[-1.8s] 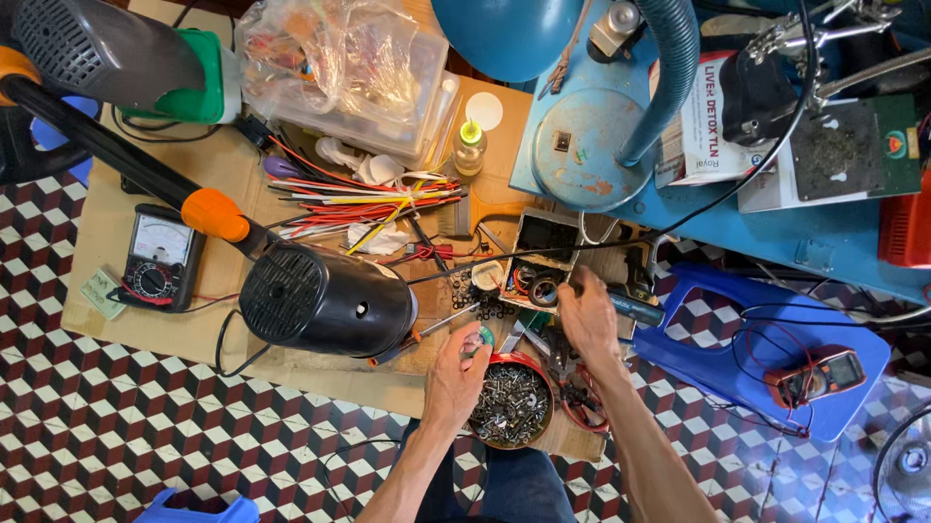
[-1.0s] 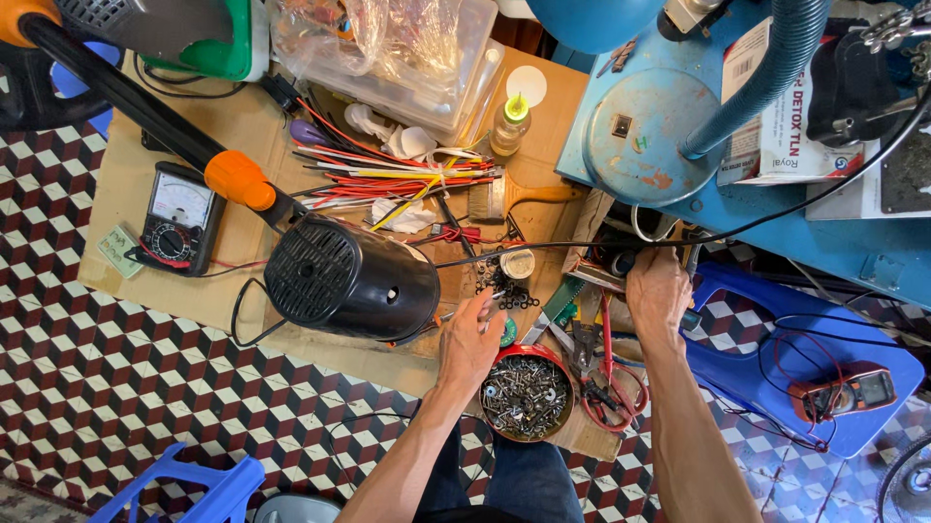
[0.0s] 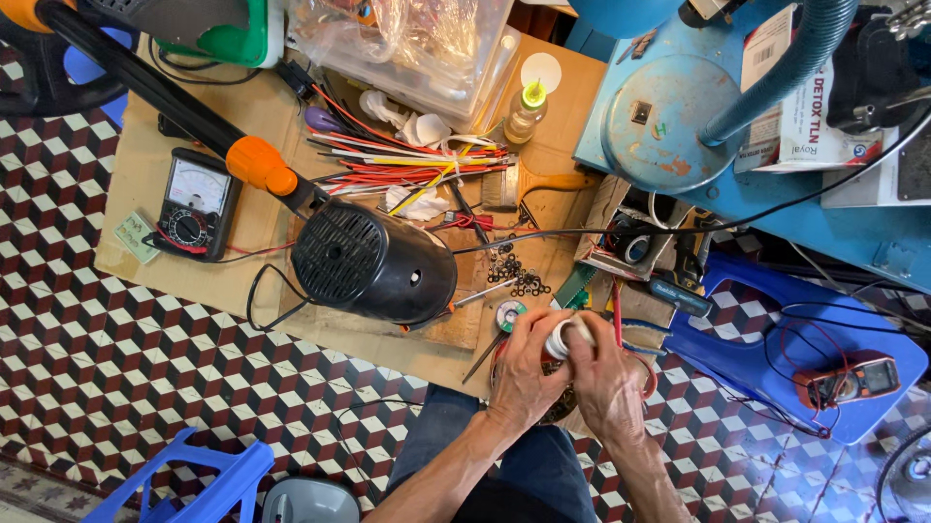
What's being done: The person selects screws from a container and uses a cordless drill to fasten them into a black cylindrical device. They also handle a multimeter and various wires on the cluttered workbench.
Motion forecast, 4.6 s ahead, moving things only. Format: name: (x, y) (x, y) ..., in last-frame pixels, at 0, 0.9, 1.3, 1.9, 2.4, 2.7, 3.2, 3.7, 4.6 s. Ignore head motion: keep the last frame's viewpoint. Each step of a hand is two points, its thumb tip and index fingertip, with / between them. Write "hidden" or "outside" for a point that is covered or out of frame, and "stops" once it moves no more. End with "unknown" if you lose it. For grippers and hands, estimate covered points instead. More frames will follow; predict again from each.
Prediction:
small white jar with flip lid: (567, 338) (445, 398) (500, 384) (506, 330) (484, 343) (468, 354) (463, 383) (503, 382) (512, 387)
screwdriver with black and orange handle: (451, 307) (451, 307) (451, 307) (451, 307) (451, 307) (451, 307) (519, 317) (611, 288) (648, 291)
left hand: (580, 360)/(563, 312) (467, 395)/(443, 382) (520, 379)/(484, 361) (526, 330)/(496, 315) (505, 339)/(475, 328) (488, 347)/(458, 341) (482, 375)/(454, 369) (525, 379)/(494, 369) (536, 387)/(502, 371)
right hand: (570, 343)/(584, 317) (541, 281)/(541, 272) (528, 252)/(528, 246) (537, 312)/(540, 305) (549, 305)/(547, 292) (527, 284)/(524, 274) (596, 324)/(587, 326) (664, 347)/(647, 346) (665, 372)/(641, 367)

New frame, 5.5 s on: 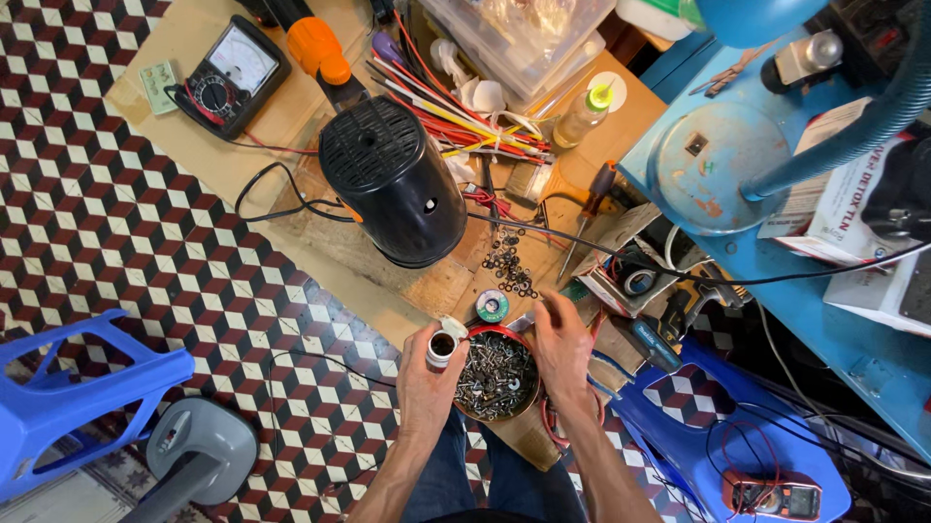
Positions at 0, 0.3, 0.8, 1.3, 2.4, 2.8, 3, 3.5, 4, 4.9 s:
small white jar with flip lid: (442, 346) (446, 334) (455, 330) (476, 290) (472, 289) (441, 297) (443, 297) (445, 288) (445, 297) (442, 304)
left hand: (465, 348)/(438, 325) (468, 336)/(443, 315) (477, 331)/(453, 307) (492, 298)/(475, 269) (492, 292)/(467, 268) (464, 297)/(435, 277) (465, 298)/(436, 276) (468, 295)/(437, 273) (467, 306)/(437, 278) (459, 314)/(433, 282)
right hand: (541, 303)/(555, 288) (492, 274)/(523, 226) (507, 260)/(510, 235) (532, 257)/(533, 251) (524, 275)/(522, 264) (550, 244)/(546, 225) (549, 228)/(543, 210) (515, 254)/(509, 226) (519, 293)/(506, 264) (474, 328)/(497, 306)

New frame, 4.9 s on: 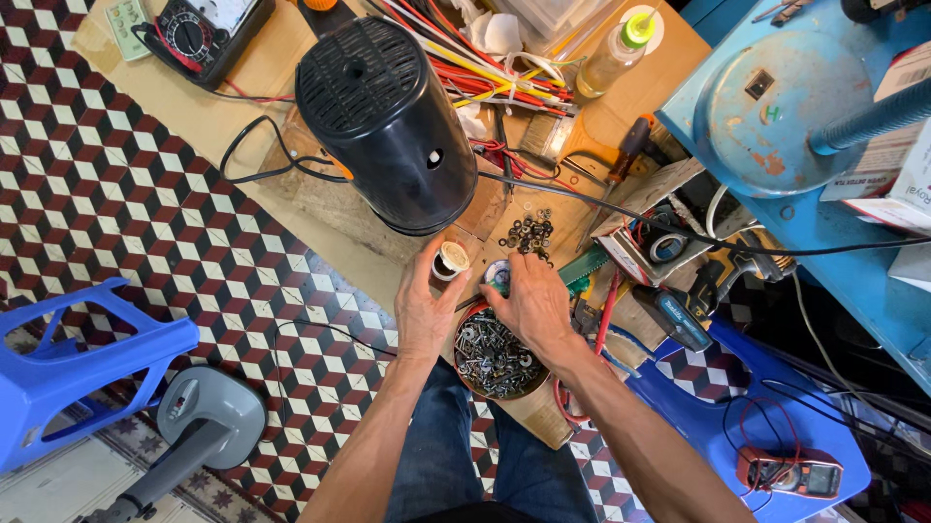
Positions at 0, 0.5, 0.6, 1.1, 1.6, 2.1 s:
small white jar with flip lid: (449, 260) (447, 263) (453, 260) (449, 265) (455, 276) (492, 265)
green solder spool: (500, 278) (604, 276) (610, 287) (602, 288) stops
left hand: (469, 272)/(440, 236) (470, 275)/(433, 237) (473, 273)/(439, 237) (470, 276)/(440, 244) (472, 291)/(445, 254) (501, 281)/(490, 241)
right hand: (484, 286)/(510, 262) (590, 279)/(621, 257) (592, 285)/(627, 260) (526, 286)/(526, 260) (543, 264)/(539, 233) (536, 274)/(544, 241)

